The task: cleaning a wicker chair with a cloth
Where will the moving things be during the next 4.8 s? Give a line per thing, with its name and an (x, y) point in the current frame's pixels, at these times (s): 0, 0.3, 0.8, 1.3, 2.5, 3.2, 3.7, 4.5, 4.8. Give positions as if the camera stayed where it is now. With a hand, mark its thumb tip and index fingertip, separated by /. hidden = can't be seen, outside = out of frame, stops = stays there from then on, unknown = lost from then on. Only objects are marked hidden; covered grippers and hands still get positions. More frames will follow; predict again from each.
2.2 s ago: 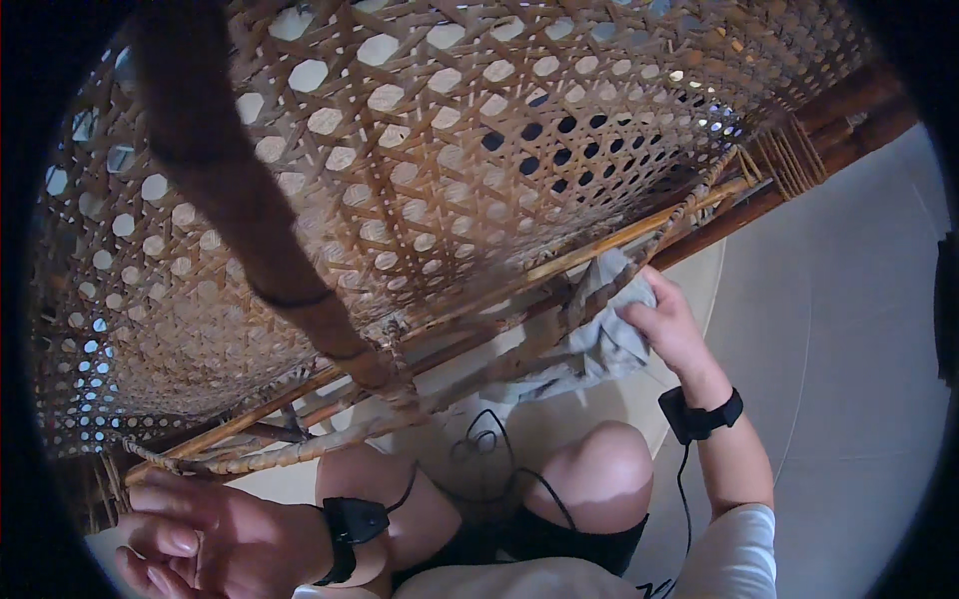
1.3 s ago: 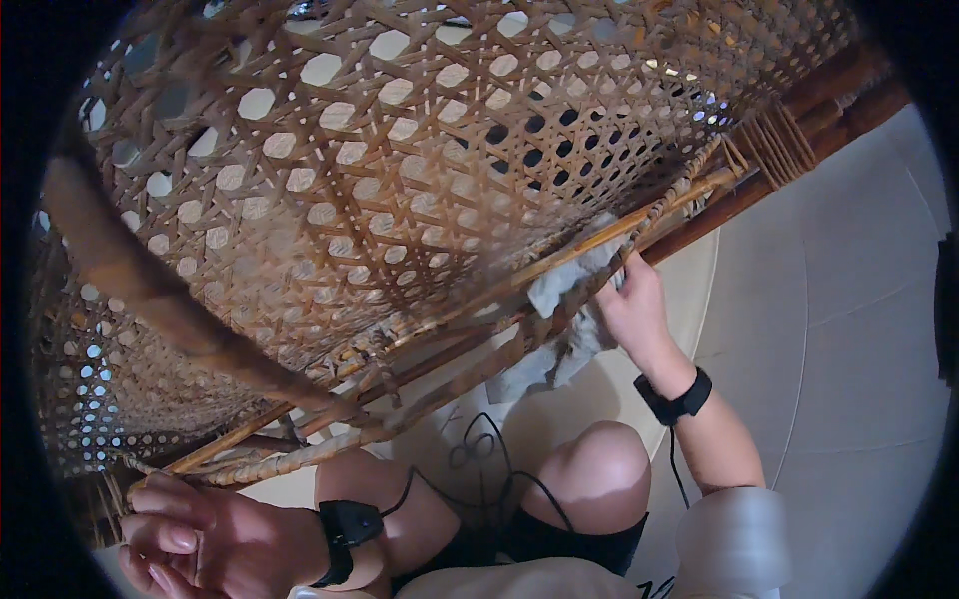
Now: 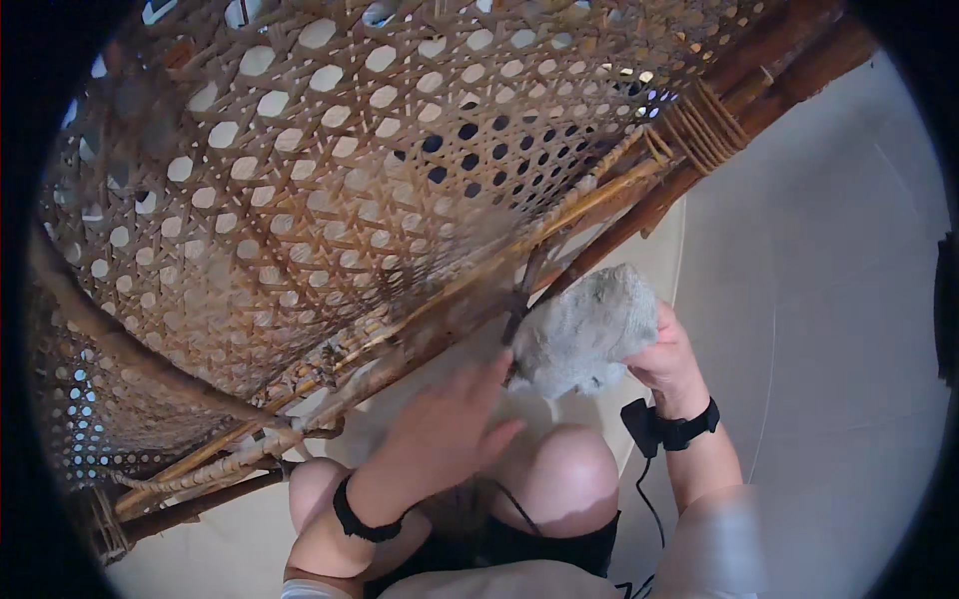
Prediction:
light grey cleaning cloth: (584, 329) (597, 309) (512, 359) (483, 342) (653, 227) (735, 177) (738, 200) (743, 176) (713, 243)
left hand: (518, 433)/(507, 366) (528, 398)/(518, 350) (494, 344)/(517, 337) (429, 329)/(455, 309) (483, 422)/(486, 399) (492, 424)/(493, 398) (484, 420)/(485, 392) (482, 413)/(482, 386) (485, 424)/(488, 396)
right hand: (613, 359)/(593, 292) (647, 350)/(617, 250) (596, 335)/(599, 296) (513, 401)/(500, 358) (653, 237)/(657, 206) (772, 150)/(777, 96) (781, 161)/(786, 101) (794, 140)/(801, 86) (813, 165)/(798, 107)

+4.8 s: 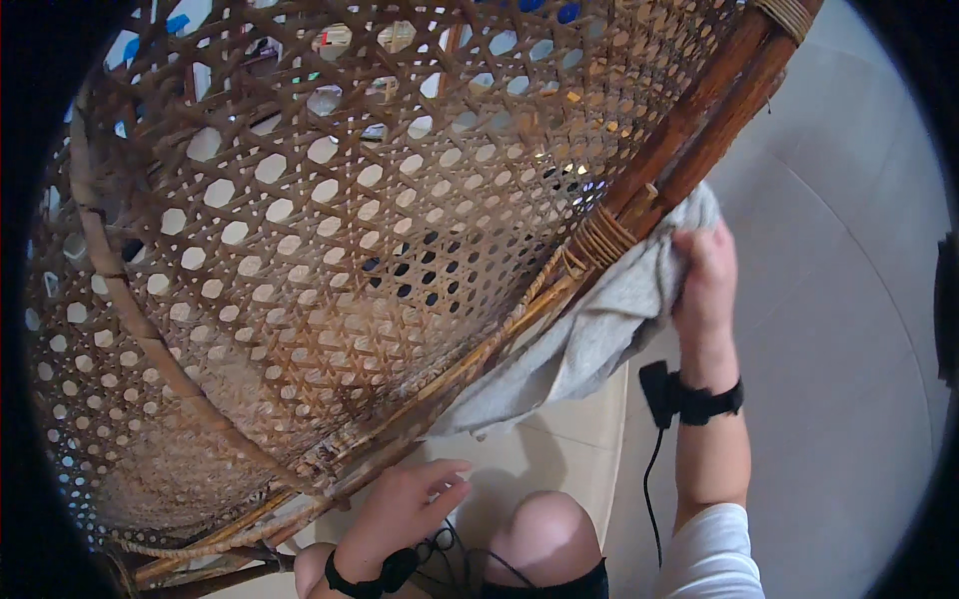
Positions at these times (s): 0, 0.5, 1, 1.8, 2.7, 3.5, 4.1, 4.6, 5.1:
light grey cleaning cloth: (611, 314) (586, 352) (573, 392) (598, 333) (539, 345) (525, 310) (585, 333) (520, 395) (573, 317)
left hand: (466, 490)/(463, 468) (488, 476)/(483, 435) (540, 363)/(549, 366) outside (186, 438)/(119, 395) (197, 430)/(132, 391) (211, 420)/(142, 384) (202, 417)/(133, 384) (202, 415)/(128, 386)
right hand: (682, 230)/(668, 183) (627, 340)/(603, 306) (614, 364)/(591, 342) (615, 317)/(607, 300) (541, 344)/(541, 323) (520, 341)/(510, 330) (591, 346)/(579, 307) (525, 395)/(508, 370) (580, 307)/(589, 290)

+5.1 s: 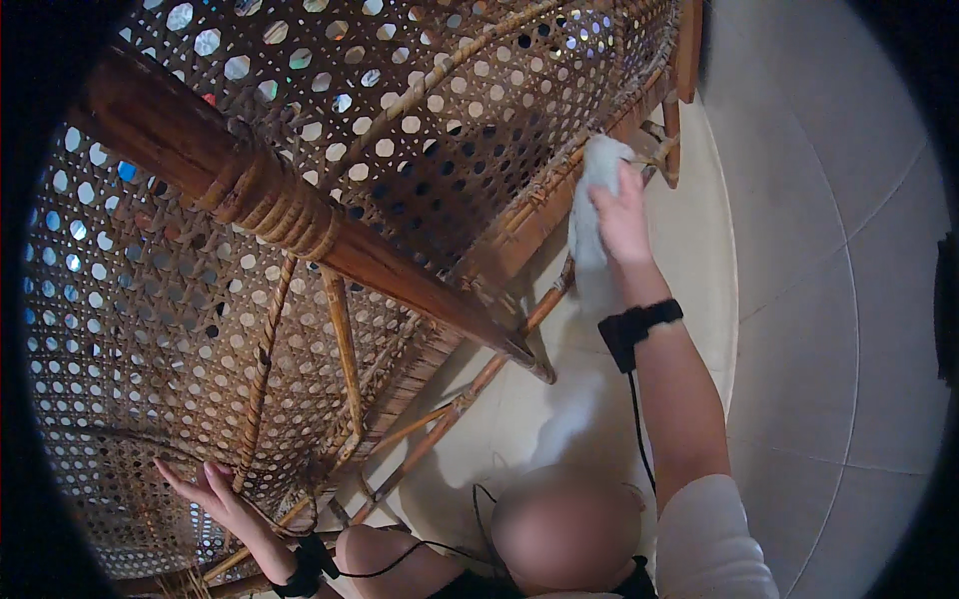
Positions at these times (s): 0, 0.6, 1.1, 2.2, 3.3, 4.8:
light grey cleaning cloth: (593, 210) (589, 185) (570, 195) (540, 302) (556, 388) (536, 354)
left hand: (199, 463)/(160, 460) (199, 464)/(160, 459) (200, 461)/(160, 458) (195, 462)/(157, 461) (208, 461)/(165, 458) (218, 475)/(176, 468)
right hand: (595, 192)/(604, 161) (597, 181)/(600, 147) (583, 205)/(565, 175) (541, 304)/(529, 266) (562, 390)/(552, 366) (547, 365)/(526, 349)

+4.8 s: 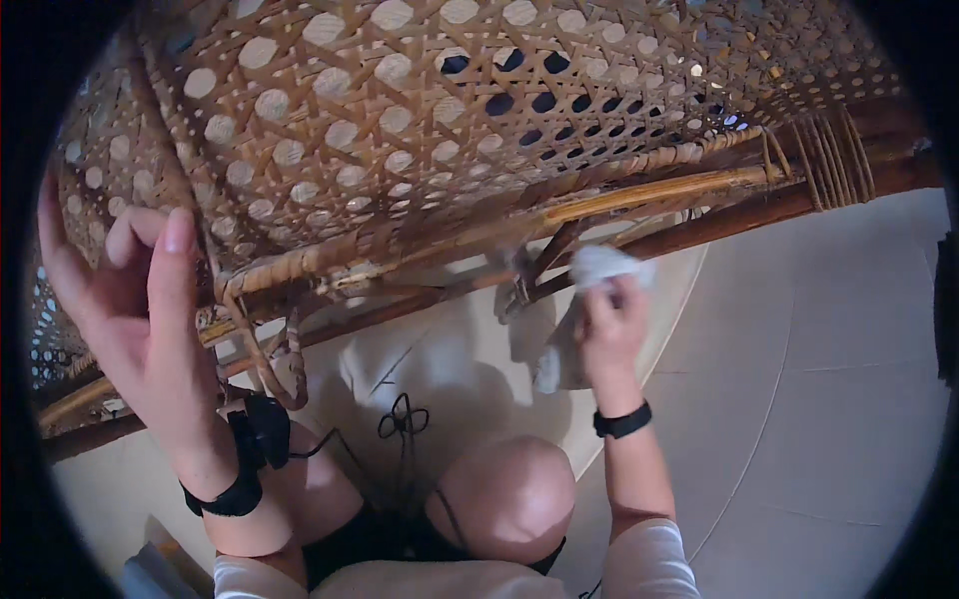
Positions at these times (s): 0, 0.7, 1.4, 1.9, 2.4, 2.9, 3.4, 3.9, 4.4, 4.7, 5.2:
light grey cleaning cloth: (592, 297) (538, 320) (534, 335) (570, 336) (544, 319) (668, 295) (841, 288) (852, 266) (712, 268) (622, 280) (750, 333)
left hand: (172, 219)/(82, 168) (174, 221)/(80, 169) (172, 218)/(87, 165) (112, 233)/(77, 206) (168, 217)/(83, 162) (193, 200)/(101, 143) (176, 205)/(98, 151) (177, 216)/(102, 151) (333, 525)/(97, 342) (602, 316)/(511, 110) (480, 341)/(454, 119)
right hand: (591, 310)/(589, 287) (508, 346)/(505, 329) (537, 313)/(526, 300) (617, 330)/(603, 285) (556, 312)/(552, 274) (713, 281)/(717, 207) (875, 300)/(908, 238) (870, 258)/(885, 215) (786, 325)/(790, 182) (664, 331)/(651, 184) (840, 402)/(774, 262)

